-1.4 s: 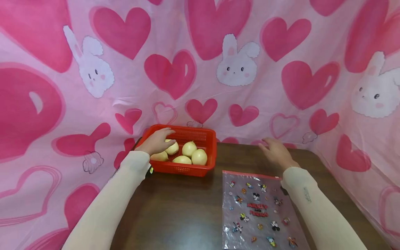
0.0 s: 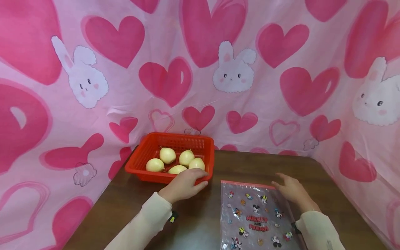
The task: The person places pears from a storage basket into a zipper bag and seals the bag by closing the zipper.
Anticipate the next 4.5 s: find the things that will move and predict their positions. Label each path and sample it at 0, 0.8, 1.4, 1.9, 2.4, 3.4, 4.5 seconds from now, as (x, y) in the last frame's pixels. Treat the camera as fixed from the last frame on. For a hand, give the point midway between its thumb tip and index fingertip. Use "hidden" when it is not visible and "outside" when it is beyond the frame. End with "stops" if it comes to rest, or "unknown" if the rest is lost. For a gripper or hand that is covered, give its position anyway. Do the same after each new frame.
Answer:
clear zipper bag with cartoon print: (258, 219) (258, 219) (256, 214) (255, 221) (256, 224) (258, 224) (250, 202)
left hand: (209, 182) (225, 197) (224, 187) (224, 188) (228, 189) (232, 184) (223, 157)
right hand: (276, 181) (275, 186) (277, 182) (279, 183) (281, 181) (288, 182) (296, 166)

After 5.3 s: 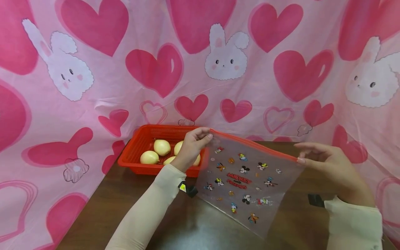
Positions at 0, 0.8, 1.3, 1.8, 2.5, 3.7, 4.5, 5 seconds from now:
clear zipper bag with cartoon print: (244, 181) (227, 191) (222, 199) (220, 201) (228, 203) (254, 189) (258, 189) (238, 164)
left hand: (213, 134) (210, 134) (216, 144) (219, 148) (234, 169) (234, 174) (235, 190) (240, 215)
right hand: (299, 154) (278, 164) (255, 177) (247, 179) (247, 176) (271, 144) (285, 143) (278, 133)

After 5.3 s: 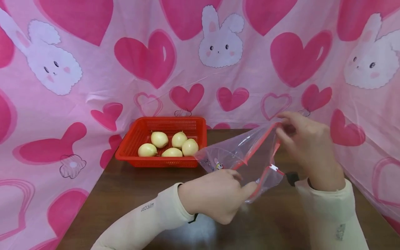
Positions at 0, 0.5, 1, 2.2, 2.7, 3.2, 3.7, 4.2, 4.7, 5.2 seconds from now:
clear zipper bag with cartoon print: (242, 158) (248, 162) (240, 179) (254, 176) (246, 168) (242, 156) (244, 157) (243, 157) (245, 155) (248, 154)
left hand: (241, 197) (230, 168) (211, 152) (218, 165) (216, 155) (214, 146) (214, 153) (196, 143) (187, 143) (181, 142)
right hand: (280, 121) (284, 133) (290, 151) (276, 149) (266, 142) (263, 125) (257, 126) (250, 126) (253, 126) (253, 126)

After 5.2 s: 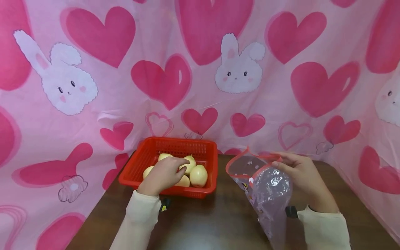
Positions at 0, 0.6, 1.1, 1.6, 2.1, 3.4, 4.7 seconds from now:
pale yellow pear: (181, 181) (181, 181) (181, 181) (181, 181) (181, 180) (182, 178) (188, 172)
left hand: (188, 169) (185, 170) (185, 172) (183, 178) (184, 183) (185, 179) (191, 174)
right hand: (272, 159) (265, 161) (266, 162) (265, 163) (264, 164) stops

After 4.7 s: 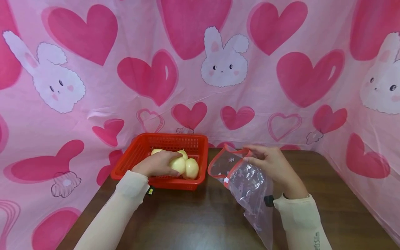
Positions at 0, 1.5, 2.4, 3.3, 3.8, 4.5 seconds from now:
clear zipper bag with cartoon print: (248, 187) (247, 188) (247, 191) (248, 191) (251, 195) (249, 199)
pale yellow pear: (176, 165) (199, 161) (218, 163) (222, 173) (227, 183) (234, 192)
left hand: (180, 167) (203, 164) (221, 168) (226, 178) (228, 187) (236, 194)
right hand: (245, 155) (240, 158) (238, 159) (238, 158) (237, 162) (231, 167)

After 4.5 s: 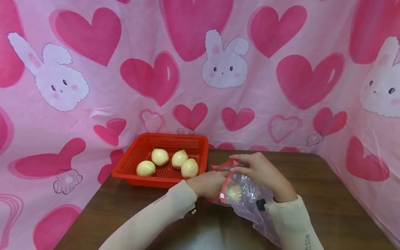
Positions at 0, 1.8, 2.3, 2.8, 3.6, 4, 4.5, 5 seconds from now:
clear zipper bag with cartoon print: (248, 199) (251, 195) (252, 195) (248, 193) (248, 192) (246, 190) stops
pale yellow pear: (233, 192) hidden hidden (247, 199) (247, 194) (249, 191) (258, 191) (257, 191)
right hand: (231, 166) (234, 167) (238, 165) (244, 160) (245, 156) stops

